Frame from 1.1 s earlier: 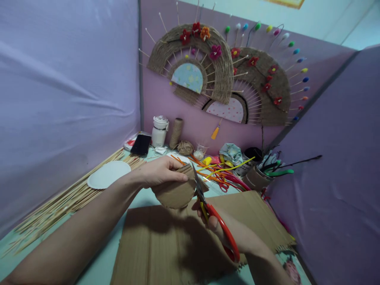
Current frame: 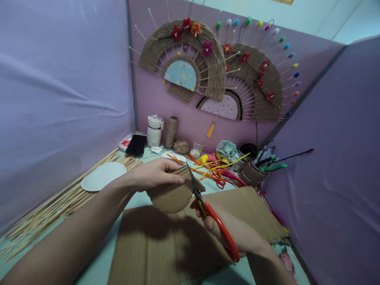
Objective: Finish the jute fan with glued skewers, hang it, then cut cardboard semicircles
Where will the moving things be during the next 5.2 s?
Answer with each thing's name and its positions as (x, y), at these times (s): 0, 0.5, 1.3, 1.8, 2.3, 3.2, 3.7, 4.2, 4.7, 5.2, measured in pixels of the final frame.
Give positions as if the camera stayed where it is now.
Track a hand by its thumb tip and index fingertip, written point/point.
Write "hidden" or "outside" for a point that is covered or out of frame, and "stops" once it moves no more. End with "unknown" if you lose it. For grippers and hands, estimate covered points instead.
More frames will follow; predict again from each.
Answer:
scissors with red and yellow handles: (207, 208) (206, 209) (205, 208) (218, 193) (203, 200) (207, 203) (204, 204) (204, 199) stops
small rounded cardboard piece: (174, 193) (175, 196) (171, 195) (199, 160) (183, 167) (179, 158) (177, 159) (183, 155) stops
left hand: (187, 181)/(182, 186) (188, 185)/(184, 188) (186, 182)/(178, 186) (195, 165)/(196, 163) (191, 170)/(190, 172) (183, 171)/(187, 165) (180, 172)/(185, 168) (190, 166)/(188, 163) stops
right hand: (200, 218)/(194, 212) (201, 228)/(197, 216) (195, 210)/(204, 219) (219, 179)/(206, 193) (199, 191)/(191, 202) (202, 205)/(191, 206) (200, 206)/(195, 216) (194, 199)/(197, 209) (193, 201)/(196, 212) (191, 199)/(196, 214)

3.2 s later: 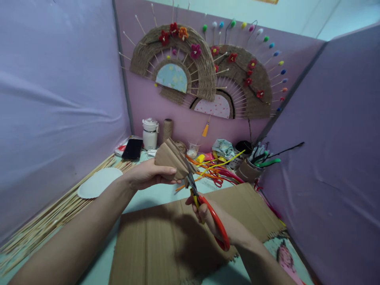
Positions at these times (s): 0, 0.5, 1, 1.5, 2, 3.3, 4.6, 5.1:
small rounded cardboard piece: (172, 160) (171, 161) (176, 157) (176, 158) (175, 157) (179, 165) (180, 170) (180, 172)
left hand: (177, 172)/(181, 166) (174, 174)/(179, 170) (183, 167)/(182, 164) stops
right hand: (197, 204)/(188, 206) (194, 206)/(191, 216) (189, 199)/(193, 209) (188, 201)/(193, 212) (187, 199)/(193, 214) (191, 199)/(190, 218) (189, 203)/(193, 218) (187, 205)/(197, 220)

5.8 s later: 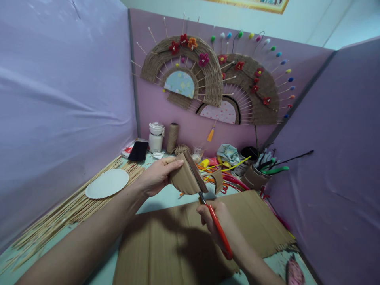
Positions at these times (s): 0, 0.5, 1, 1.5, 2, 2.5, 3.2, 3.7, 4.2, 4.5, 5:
scissors with red and yellow handles: (208, 208) (211, 209) (212, 207) (210, 206) (211, 205) (220, 193) (219, 189) (220, 187) (217, 187) (211, 188) (207, 195)
small rounded cardboard piece: (187, 175) (194, 186) (193, 186) (192, 188) (192, 187) (181, 168) (183, 171) (194, 182) (195, 182) (190, 176) (182, 167)
curved cardboard offcut: (217, 180) (217, 188) (216, 187) (212, 186) (210, 185) (201, 187) stops
left hand: (188, 162)/(188, 166) (195, 171)/(194, 176) (194, 171)/(193, 176) (192, 168)/(189, 175) (192, 168)/(188, 175) (180, 156)/(177, 158) (178, 158)/(178, 157) (193, 168)/(190, 168) (200, 178)/(196, 173) (195, 175)/(191, 168) (187, 167)/(182, 160)
right hand: (194, 204)/(205, 222) (198, 204)/(201, 224) (197, 201)/(206, 223) (196, 205)/(204, 223) (198, 199)/(208, 221) (214, 182)/(212, 203) (208, 183)/(209, 198) (200, 192)/(211, 195) (201, 191)/(209, 193) (198, 195)/(204, 193) (197, 201)/(206, 196)

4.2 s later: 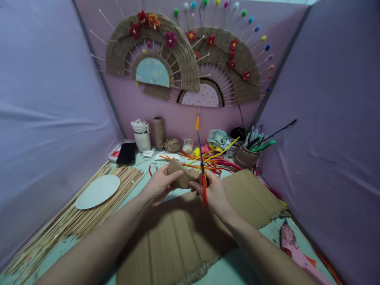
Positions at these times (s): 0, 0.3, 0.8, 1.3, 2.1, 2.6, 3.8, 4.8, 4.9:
scissors with red and yellow handles: (204, 174) (199, 176) (196, 184) (196, 186) (208, 174) (196, 185) (196, 191) (201, 189) (200, 189)
small rounded cardboard piece: (181, 174) (175, 169) (165, 161) (166, 163) (172, 170) (167, 164) (169, 168) (162, 162) (162, 162)
left hand: (184, 170)/(183, 164) (179, 167)/(176, 161) (169, 161)/(165, 154) (170, 162)/(166, 156) (175, 167)/(171, 162) (170, 162)/(166, 157) (174, 165)/(170, 157) (167, 158)/(161, 154) (167, 159)/(161, 155)
right hand: (188, 181)/(198, 182) (186, 186)/(193, 183) (186, 192)/(196, 185) (185, 196)/(194, 190) (200, 180)/(196, 181) (189, 190)/(195, 193) (189, 194)/(197, 196) (192, 193)/(205, 197) (192, 194)/(206, 198)

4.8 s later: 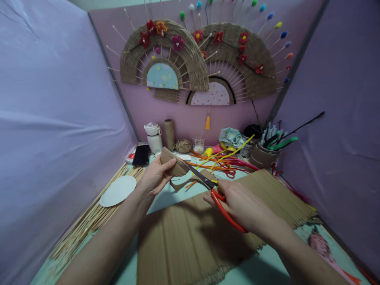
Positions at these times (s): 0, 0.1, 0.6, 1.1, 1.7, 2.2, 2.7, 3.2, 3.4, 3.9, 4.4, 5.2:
scissors with red and yellow handles: (214, 190) (214, 190) (214, 189) (217, 179) (202, 195) (201, 197) (202, 197) (201, 197) (201, 196) (201, 195) (201, 196) (213, 183)
left hand: (179, 159)/(173, 155) (179, 160)/(173, 156) (178, 160)/(172, 156) (181, 162)/(174, 159) (179, 170)/(179, 166) (179, 171)/(183, 170) (180, 171)/(186, 170) (179, 170)/(185, 170) (179, 170)/(184, 169) (179, 169)/(182, 169) (181, 170)/(185, 170) (171, 155)/(172, 152)
right hand: (205, 194)/(219, 198) (206, 195)/(220, 199) (207, 193)/(220, 198) (205, 184)/(214, 185) (191, 201)/(199, 207) (190, 200)/(197, 212) (190, 201)/(200, 214) (190, 200)/(200, 214) (190, 199)/(200, 214) (193, 195)/(197, 212) (193, 195)/(197, 212) (205, 176)/(201, 188)

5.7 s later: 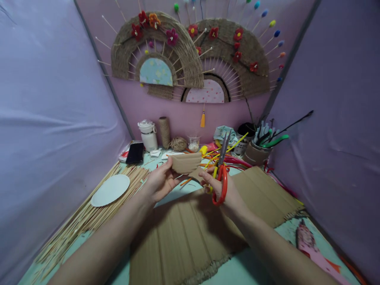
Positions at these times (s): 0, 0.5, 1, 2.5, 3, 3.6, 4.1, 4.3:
scissors with red and yellow handles: (220, 172) (217, 174) (215, 171) (199, 184) (200, 185) (205, 185) (205, 181) (205, 181)
small rounded cardboard piece: (185, 162) (190, 182) (189, 173) (171, 167) (172, 168) (172, 167) (167, 164) (167, 164)
left hand: (172, 158)/(181, 157) (185, 168)/(190, 173) (194, 175)/(194, 168) (176, 161)/(172, 156) (178, 162)/(172, 157) (178, 162)/(173, 156) (171, 158)/(167, 154) (170, 157)/(167, 153)
right hand: (202, 171)/(206, 172) (198, 179)/(207, 176) (196, 179)/(205, 175) (189, 192)/(200, 190) (192, 191)/(202, 191) (194, 188)/(205, 193) (197, 185)/(204, 190) (196, 186)/(202, 188)

